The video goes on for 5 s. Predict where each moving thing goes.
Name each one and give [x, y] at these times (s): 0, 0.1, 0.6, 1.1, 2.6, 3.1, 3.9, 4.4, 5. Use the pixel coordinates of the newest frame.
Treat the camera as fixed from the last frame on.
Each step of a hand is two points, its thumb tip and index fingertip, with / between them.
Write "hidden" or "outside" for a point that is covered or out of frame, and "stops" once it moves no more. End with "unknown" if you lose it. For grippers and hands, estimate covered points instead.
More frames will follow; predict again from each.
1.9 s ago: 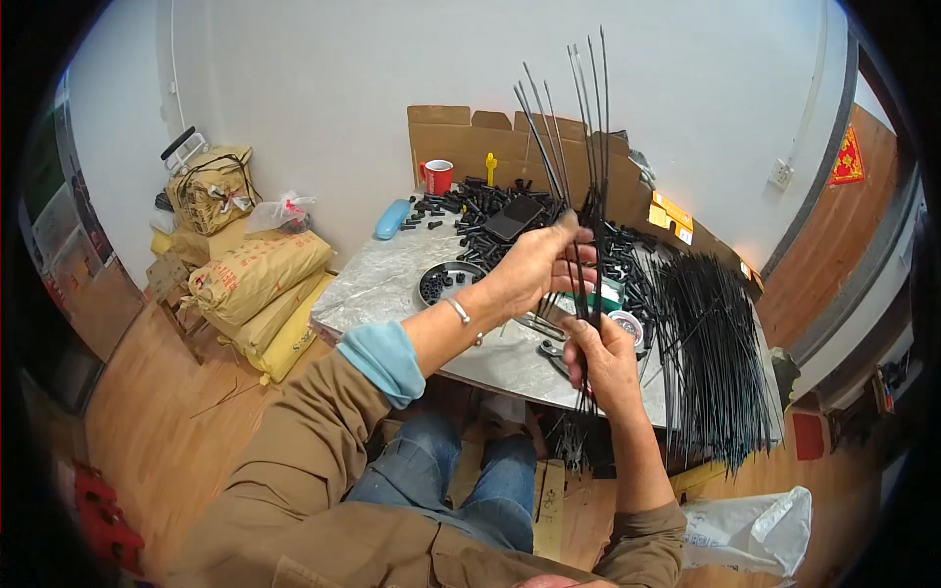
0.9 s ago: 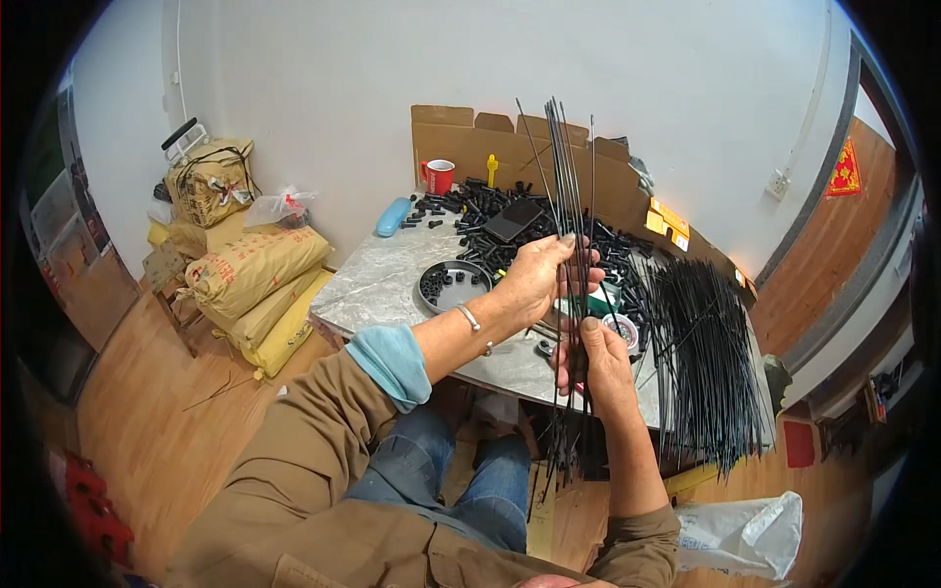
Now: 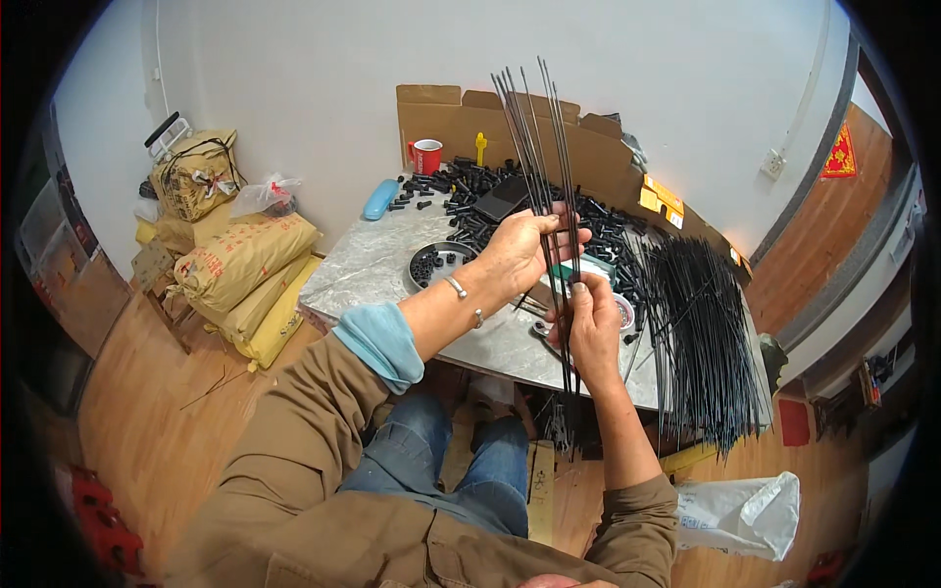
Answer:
bundle of black umbrella ribs: [562, 257] [562, 256] [548, 254] [548, 270] [553, 242] [560, 241] [634, 198] [557, 255] [495, 289]
left hand: [555, 214]/[566, 211] [552, 209]/[561, 208] [546, 207]/[557, 215] [537, 197]/[559, 212] [574, 230]/[587, 236] [577, 231]/[589, 238] [547, 192]/[570, 218] [578, 232]/[590, 233] [501, 331]/[525, 337]
right hand: [580, 284]/[570, 278] [583, 276]/[577, 270] [561, 257]/[566, 250] [574, 260]/[577, 251] [580, 368]/[589, 352] [545, 302]/[530, 307] [631, 217]/[620, 234] [565, 341]/[562, 347] [521, 317]/[514, 308]

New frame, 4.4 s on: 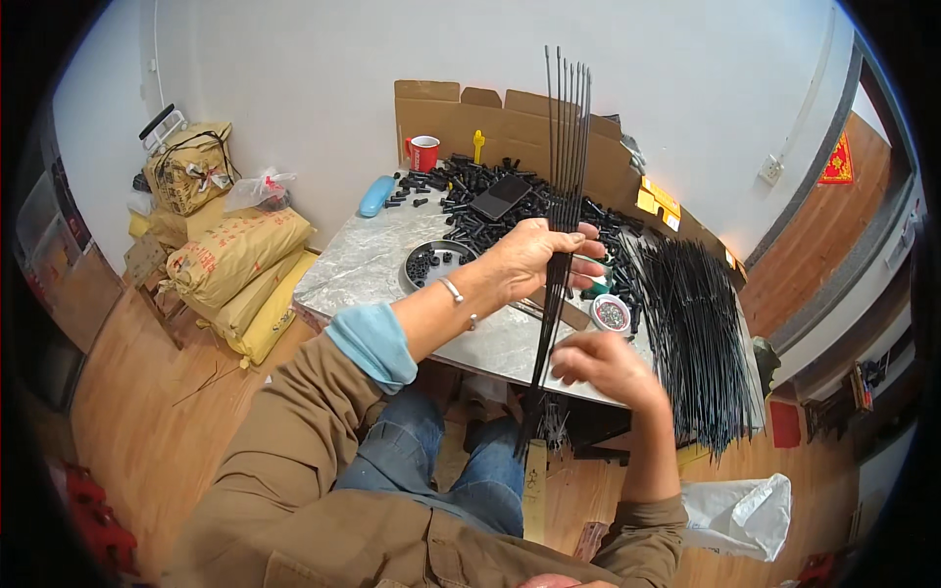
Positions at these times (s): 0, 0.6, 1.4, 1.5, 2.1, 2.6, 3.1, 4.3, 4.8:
bundle of black umbrella ribs: [560, 257] [500, 291] [538, 330] [534, 331] [523, 338] [533, 325] stops
thin silver wire: hidden hidden hidden hidden hidden hidden [602, 245] [577, 298] [571, 296]
left hand: [582, 234]/[594, 236] [506, 334]/[529, 340] [521, 369]/[509, 322] [515, 372]/[516, 301] [554, 313]/[569, 302] [559, 316]/[564, 314] [558, 309]/[565, 309] [565, 317]/[570, 316] [555, 321]/[562, 312]
right hand: [566, 343]/[562, 349] [521, 317]/[514, 309] [549, 292]/[536, 288] [536, 310]/[524, 304] [518, 339]/[510, 328] [583, 270]/[585, 268] [609, 248]/[607, 249] [586, 304]/[590, 294] [582, 302]/[583, 292]

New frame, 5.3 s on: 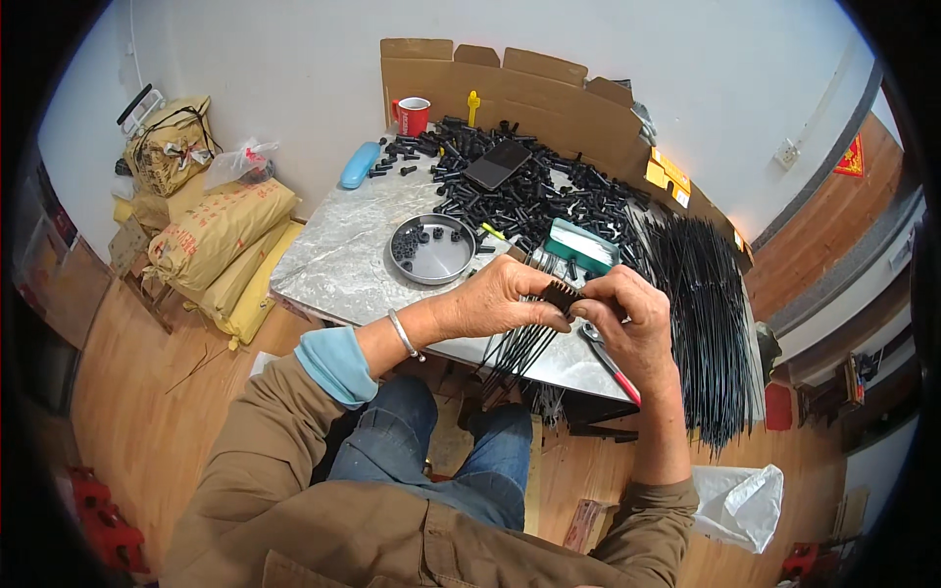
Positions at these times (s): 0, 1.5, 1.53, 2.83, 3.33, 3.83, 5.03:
bundle of black umbrella ribs: [534, 329] [538, 341] [536, 343] [538, 358] [530, 355] [518, 354] [512, 347]
thin silver wire: [578, 294] hidden hidden hidden hidden hidden [482, 376]
left hand: [560, 327]/[569, 313] [533, 384]/[550, 332] [528, 386]/[545, 332] [528, 385]/[543, 329] [520, 392]/[538, 324] [508, 404]/[543, 336] [503, 406]/[538, 337]
right hand: [583, 304]/[593, 296] [561, 283]/[573, 281] [563, 281]/[576, 280] [574, 258]/[577, 257] [581, 251]/[584, 249] [592, 242]/[595, 241] [586, 291]/[577, 285]

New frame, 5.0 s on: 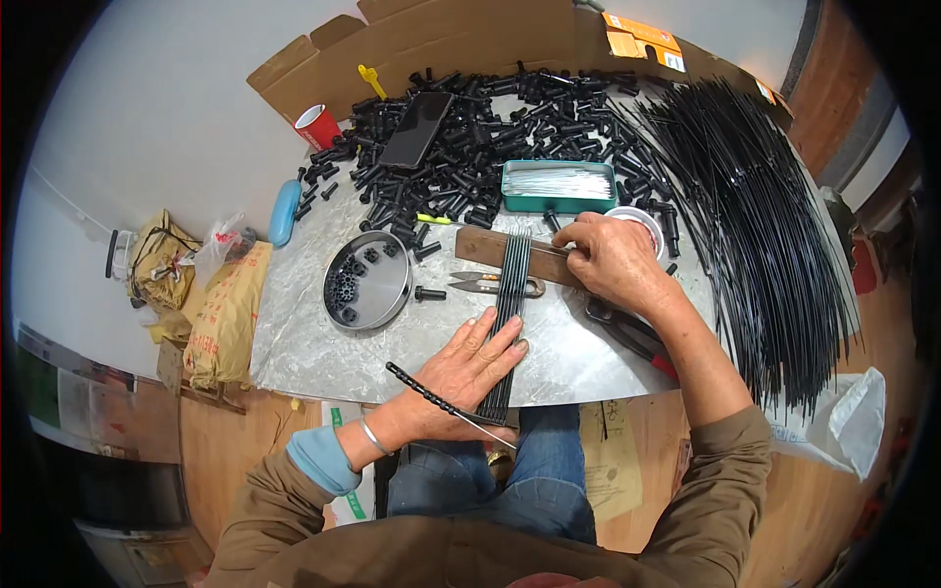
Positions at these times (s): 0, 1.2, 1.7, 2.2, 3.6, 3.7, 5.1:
thin silver wire: [468, 419] hidden [525, 391] [526, 373] hidden hidden [534, 374]
right hand: [579, 251]/[568, 244] [557, 235]/[556, 233] [551, 236]/[552, 230] [564, 231]/[571, 222] [599, 252]/[591, 248] [601, 252]/[593, 249] [551, 291]/[530, 272]

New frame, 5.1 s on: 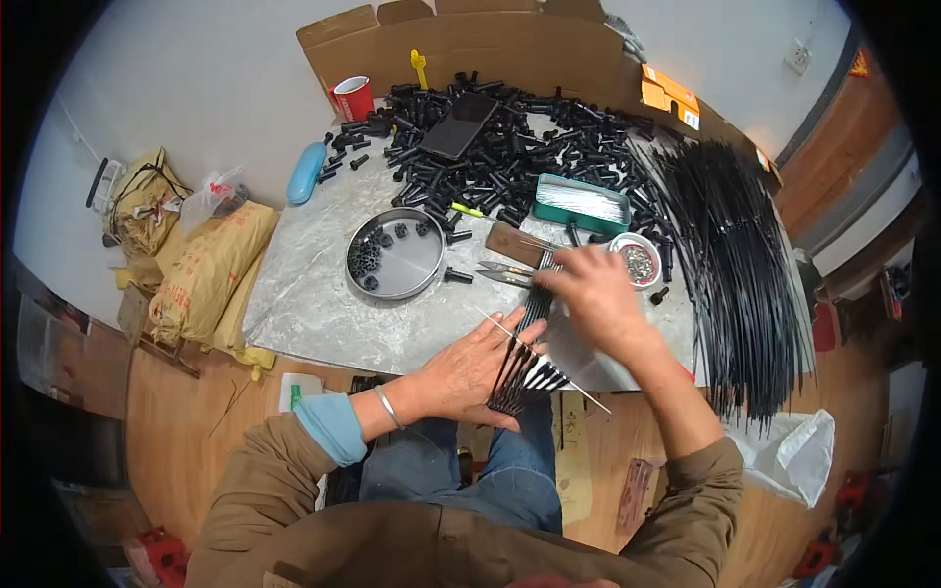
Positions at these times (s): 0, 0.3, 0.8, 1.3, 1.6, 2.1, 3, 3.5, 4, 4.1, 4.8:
bundle of black umbrella ribs: [520, 367] [542, 349] [408, 414] [401, 512] [476, 365] [466, 394] [478, 478] [476, 495] [475, 486] [479, 484] [480, 479]
thin silver wire: [544, 362] [605, 356] [522, 501] [486, 436] [467, 401] [443, 352] [472, 391] [495, 422] [507, 416] [507, 414] [520, 415]
thin silver wire: hidden hidden hidden hidden hidden [460, 358] [486, 399] [507, 430] [517, 424] stops
left hand: [514, 428]/[544, 347] [494, 414]/[532, 368] [408, 484]/[406, 463] [457, 495]/[453, 504] [496, 374]/[502, 386] [458, 433]/[470, 435] [492, 426]/[516, 440] [504, 442]/[511, 426] [497, 430]/[514, 421] [498, 431]/[514, 423] [484, 377]/[500, 362]
right hand: [567, 292]/[553, 272] [536, 301]/[523, 273] [465, 474]/[468, 475] [450, 506]/[443, 486] [452, 489]/[450, 454] [453, 485]/[457, 473] [604, 552]/[462, 480] [538, 424]/[542, 422] [557, 419]/[562, 416] [557, 420]/[561, 418] [482, 445]/[466, 433]

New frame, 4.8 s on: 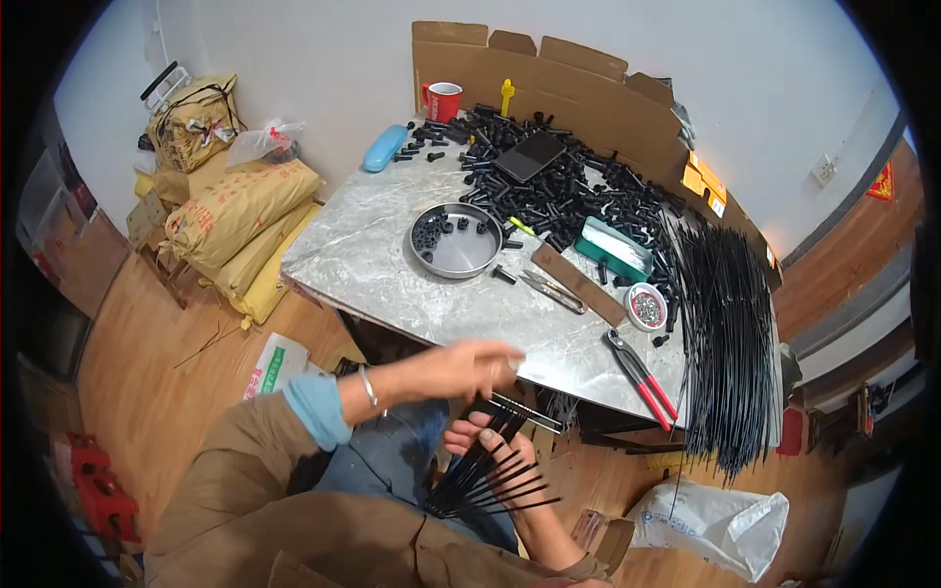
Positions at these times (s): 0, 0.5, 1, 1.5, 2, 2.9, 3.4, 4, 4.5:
bundle of black umbrella ribs: [473, 463] [498, 451] [505, 437] [491, 449] [465, 457] stops
thin silver wire: [526, 410] [532, 412] [536, 402] [523, 400] [518, 395] stops
black plastic umbrella runner: hidden hidden [563, 194] [529, 256] [476, 348] [471, 362] [472, 360] [466, 358] [463, 357]
left hand: [510, 363]/[521, 357] [580, 186]/[569, 182] [554, 202]/[549, 190] [534, 213]/[529, 207] [488, 367]/[495, 355] [492, 371]/[493, 367] [494, 369]/[494, 367] [488, 368]/[493, 363] [486, 364]/[491, 362]
right hand: [486, 429]/[470, 418] [495, 426]/[480, 416] [502, 419]/[483, 412] [497, 421]/[480, 412] [490, 415]/[479, 411] [481, 418]/[469, 416] stops

